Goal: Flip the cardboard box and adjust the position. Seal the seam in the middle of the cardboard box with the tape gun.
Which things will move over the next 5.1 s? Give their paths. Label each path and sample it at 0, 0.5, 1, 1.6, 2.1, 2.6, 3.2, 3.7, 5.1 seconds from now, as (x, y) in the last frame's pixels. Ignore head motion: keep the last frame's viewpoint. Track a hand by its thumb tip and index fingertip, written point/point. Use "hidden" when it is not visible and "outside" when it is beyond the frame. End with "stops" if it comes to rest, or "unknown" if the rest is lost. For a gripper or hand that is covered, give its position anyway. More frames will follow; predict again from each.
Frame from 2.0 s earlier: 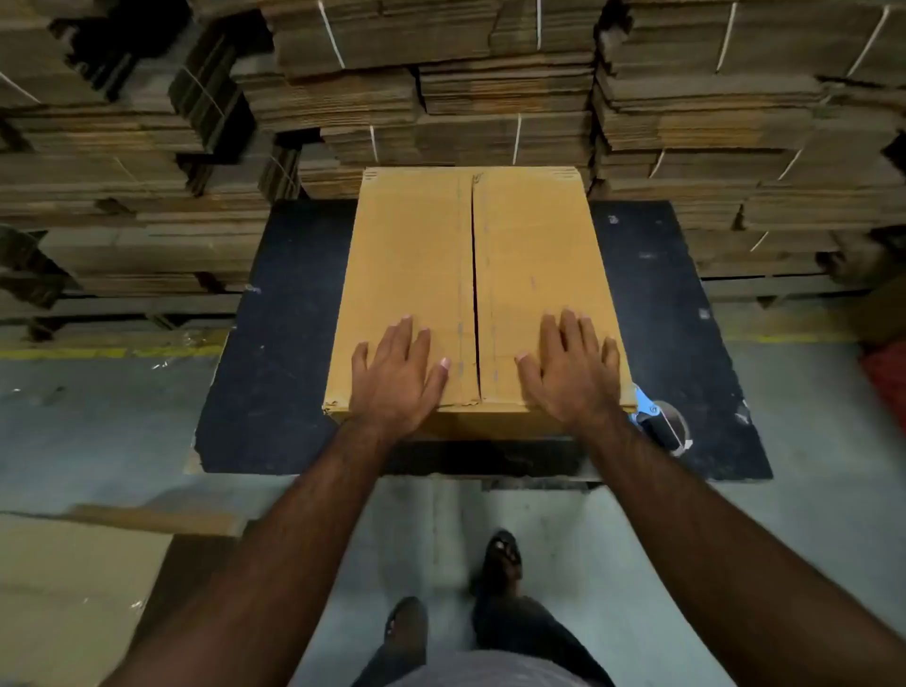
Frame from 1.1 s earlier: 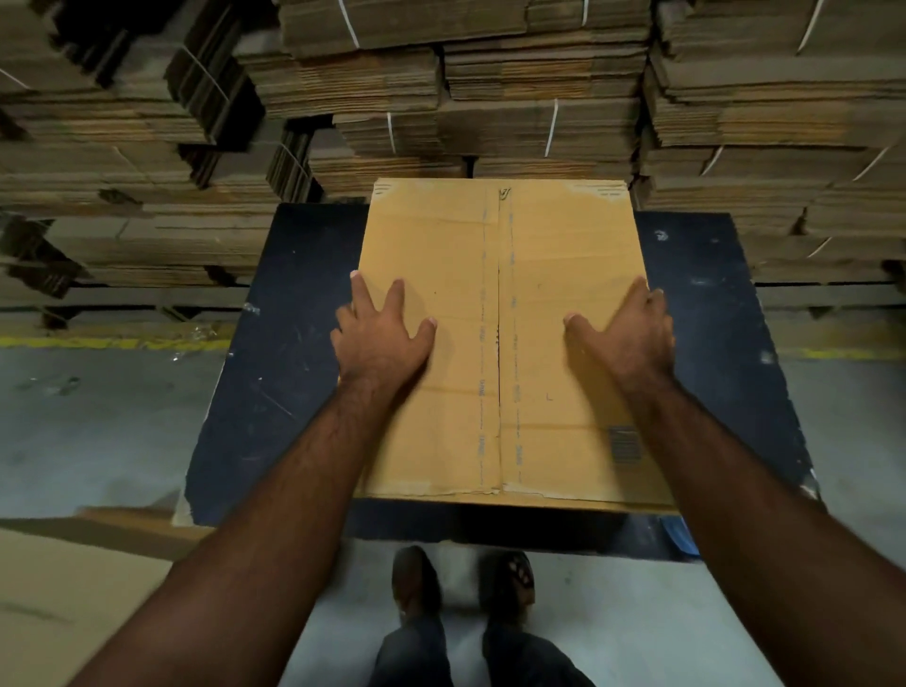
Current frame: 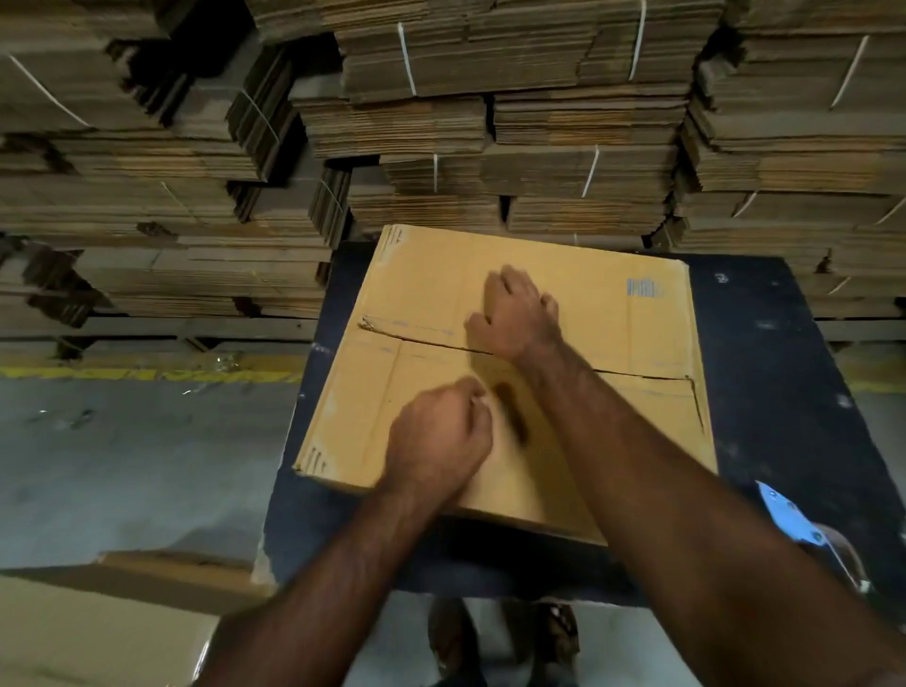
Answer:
yellow-brown cardboard box: (517, 361) (511, 365) (547, 370) (562, 374) stops
blue tape gun: (807, 531) (807, 531) (810, 544) (814, 559) (833, 556) outside (749, 380) (747, 333) (514, 312)
left hand: (485, 396)/(482, 391) (416, 362)/(398, 322) (466, 389)/(433, 348) (771, 534)/(730, 465) (809, 520)/(750, 475) (835, 312)/(864, 369) (703, 320)/(702, 331) (713, 243)/(699, 260) (428, 271)/(425, 282)
right hand: (474, 314)/(495, 273) (622, 382)/(663, 351) (698, 374)/(725, 343) (847, 546)/(856, 546) (837, 566)/(862, 533) outside (764, 438)/(772, 351) (718, 387)/(767, 304) (518, 368)/(519, 273)

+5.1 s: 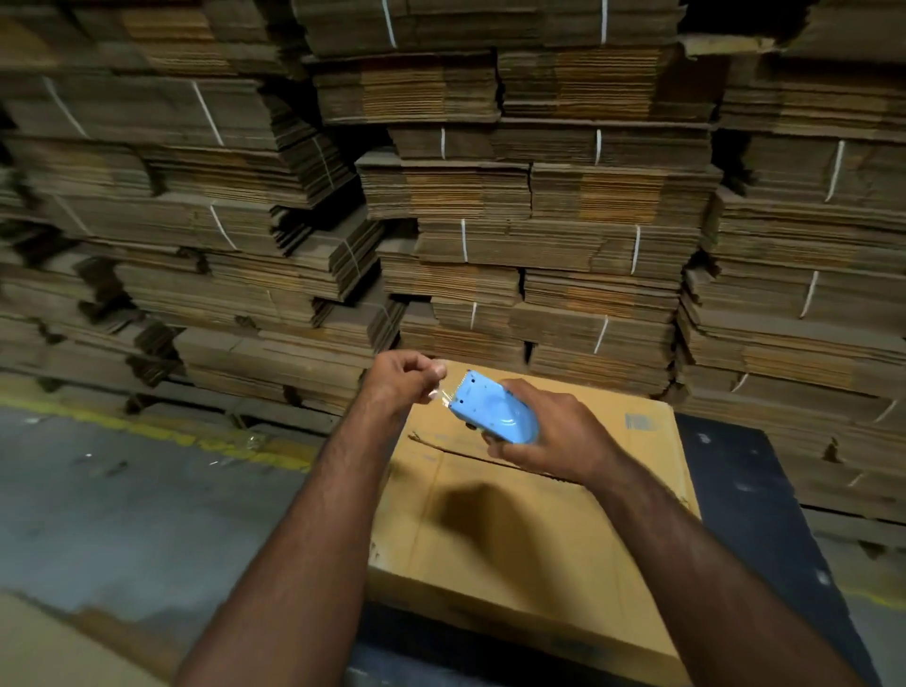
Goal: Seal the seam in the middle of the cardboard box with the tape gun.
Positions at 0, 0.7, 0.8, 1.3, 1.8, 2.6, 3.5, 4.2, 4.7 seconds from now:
blue tape gun: (494, 409) (456, 424) (452, 429) (443, 431) (441, 433) (448, 437) (508, 455) (496, 447) (499, 452)
left hand: (441, 373)/(438, 380) (389, 411)/(385, 421) (390, 420)/(385, 429) (389, 423)/(381, 409) (404, 438)/(396, 424) (409, 457)/(408, 406) (461, 474)/(436, 436) (453, 465)/(428, 428) (471, 481)/(457, 439)
right hand: (490, 447)/(500, 384) (454, 447)/(445, 398) (451, 450)/(443, 403) (442, 450)/(437, 407) (443, 453)/(437, 410) (454, 455)/(442, 416) (514, 471)/(493, 429) (504, 462)/(484, 420) (510, 463)/(488, 424)

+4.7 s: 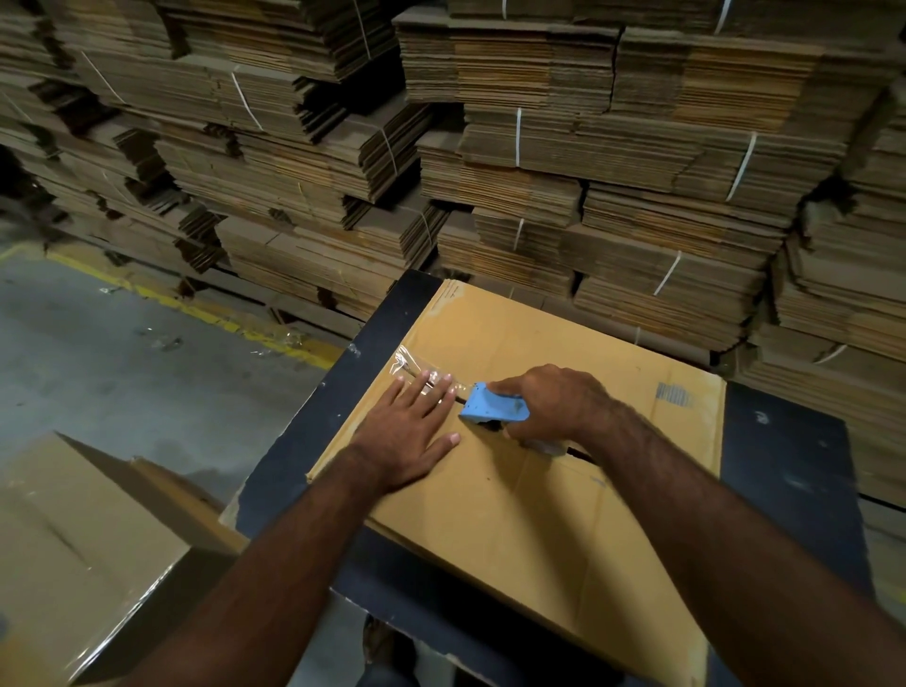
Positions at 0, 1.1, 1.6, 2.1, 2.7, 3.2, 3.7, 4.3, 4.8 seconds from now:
blue tape gun: (495, 408) (546, 423) (523, 420) (471, 380) (551, 415) (554, 420) (553, 419) (594, 423) (690, 458)
left hand: (457, 434)/(452, 383) (411, 363)/(393, 354) (471, 397)/(459, 354) (411, 374)/(392, 334) (430, 390)/(404, 342) (505, 457)/(498, 401) (498, 434)/(496, 384) (452, 371)/(398, 337) (446, 361)/(399, 322)
right hand: (505, 423)/(490, 372) (542, 436)/(534, 390) (520, 428)/(514, 382) (468, 388)/(462, 349) (548, 430)/(537, 379) (555, 435)/(544, 383) (554, 435)/(541, 383) (598, 439)/(578, 389) (689, 485)/(662, 423)

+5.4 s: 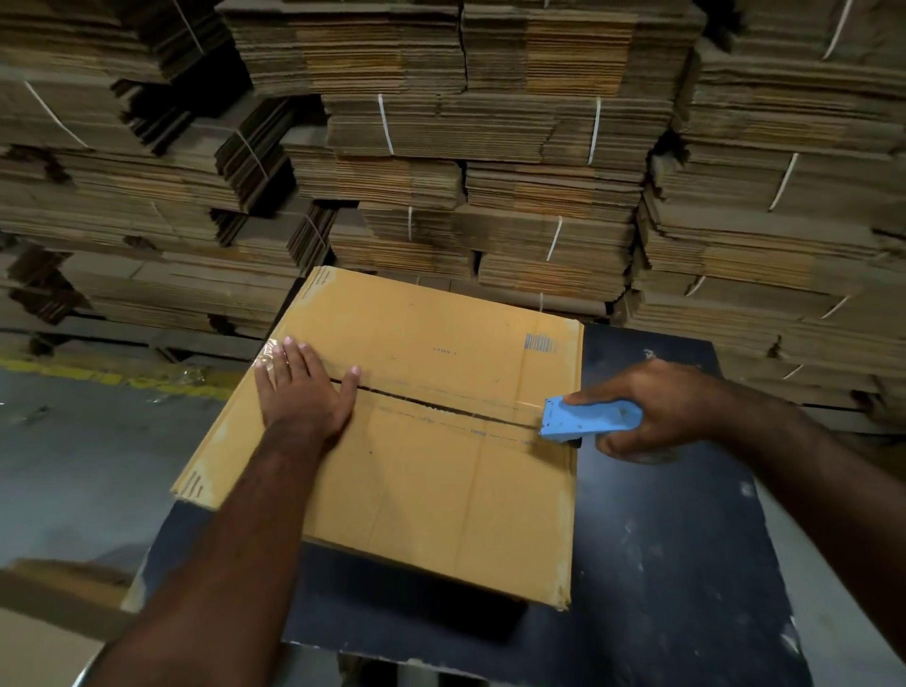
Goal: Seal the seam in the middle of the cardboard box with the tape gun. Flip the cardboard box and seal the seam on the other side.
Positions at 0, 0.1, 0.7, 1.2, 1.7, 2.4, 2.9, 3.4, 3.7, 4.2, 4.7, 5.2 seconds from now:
blue tape gun: (589, 419) (586, 424) (583, 428) (582, 429) (583, 429) (585, 429) (632, 440) (638, 448) (633, 453) (649, 481) (663, 585) (636, 600)
left hand: (352, 368)/(299, 344) (353, 371)/(300, 342) (518, 458)/(490, 400) (385, 397)/(337, 366) (485, 438)/(437, 391) (591, 503)/(526, 404) (589, 498)/(525, 410) (589, 497)/(582, 426) (590, 492)/(580, 419) (591, 497)/(580, 424) (592, 495)/(585, 421) (596, 498)/(592, 432)
right hand: (598, 438)/(564, 391) (593, 443)/(561, 397) (588, 447)/(561, 398) (591, 448)/(561, 397) (589, 448)/(563, 397) (592, 447)/(563, 397) (644, 467)/(616, 415) (650, 473)/(620, 422) (637, 474)/(616, 421) (664, 509)/(644, 463) (691, 474)/(692, 466) (628, 582)/(639, 550)

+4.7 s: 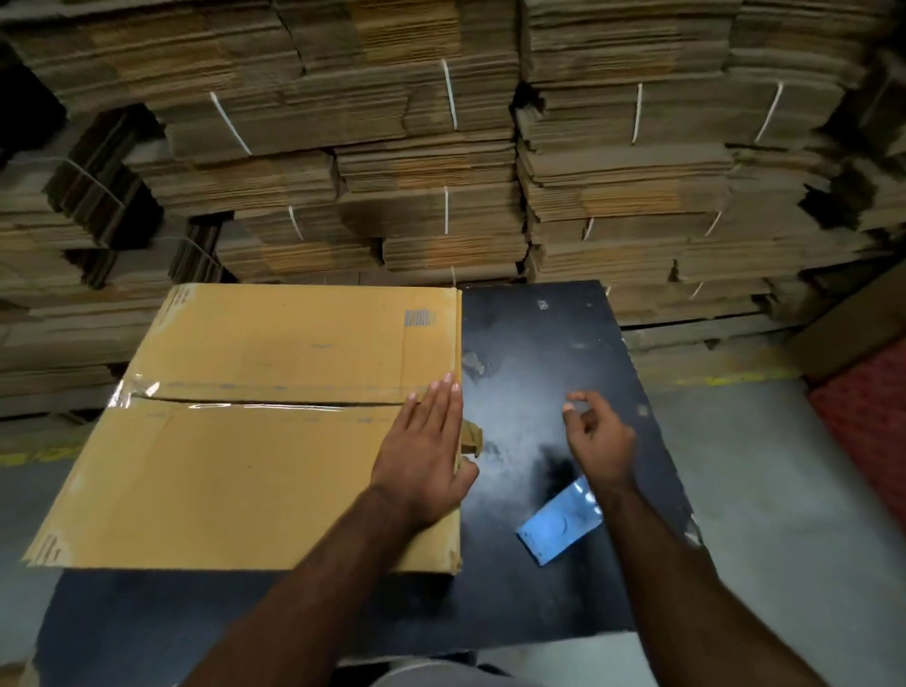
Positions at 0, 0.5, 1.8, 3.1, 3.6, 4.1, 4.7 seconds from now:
yellow-brown cardboard box: (283, 408) (283, 408) (283, 408) (283, 408) (289, 399) (316, 380) (326, 387)
blue tape gun: (562, 520) (546, 540) (557, 498) stops
left hand: (473, 455)/(456, 385) (477, 457)/(468, 394) (362, 414)/(362, 377) (168, 526)/(183, 464) (176, 553)/(181, 481) (194, 446)/(170, 438) (227, 459)/(206, 416)
right hand: (571, 409)/(572, 402) (530, 527)/(541, 493) (451, 397)/(464, 355) (235, 348)/(262, 306) (307, 299)/(360, 277) (389, 335)/(425, 309) (348, 499)/(387, 435)

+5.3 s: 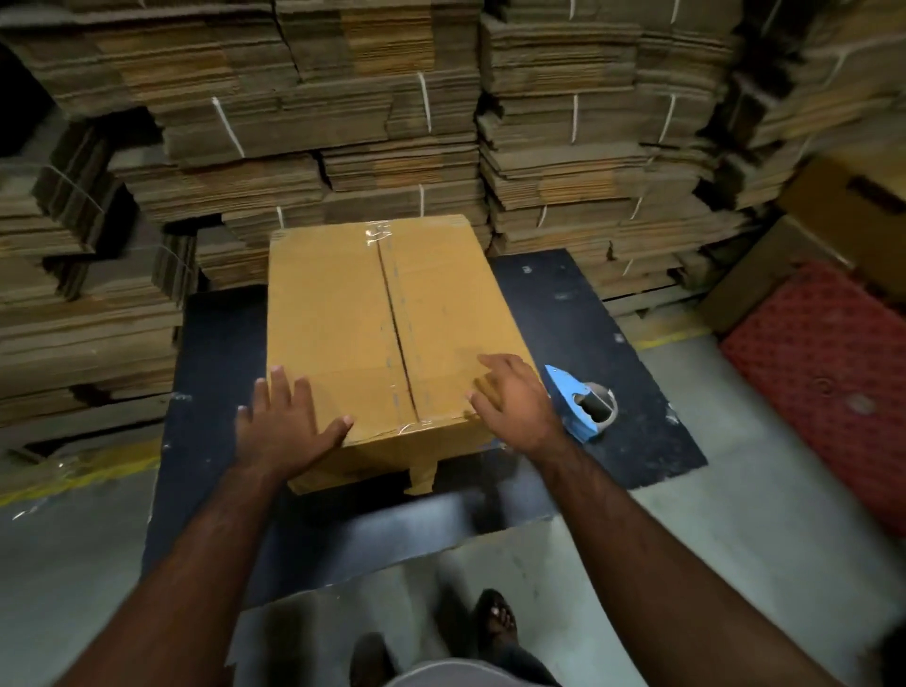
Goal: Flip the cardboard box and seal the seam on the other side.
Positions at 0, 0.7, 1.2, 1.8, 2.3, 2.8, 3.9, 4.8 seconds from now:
blue tape gun: (580, 404) (579, 388) (602, 293) (452, 343) (445, 360) (429, 362) (344, 428) (342, 435)
left hand: (348, 417)/(300, 382) (499, 414)/(460, 388) (567, 255)/(577, 281) (410, 316)/(420, 322) (407, 348)/(416, 343) (371, 352)/(370, 350) (272, 443)/(269, 441) (309, 483)/(281, 428)
right hand: (472, 393)/(481, 361) (586, 410)/(591, 377) (605, 326)/(620, 278) (457, 392)/(464, 321) (449, 406)/(449, 335) (443, 399)/(430, 332) (336, 451)/(321, 395) (333, 449)/(316, 388)

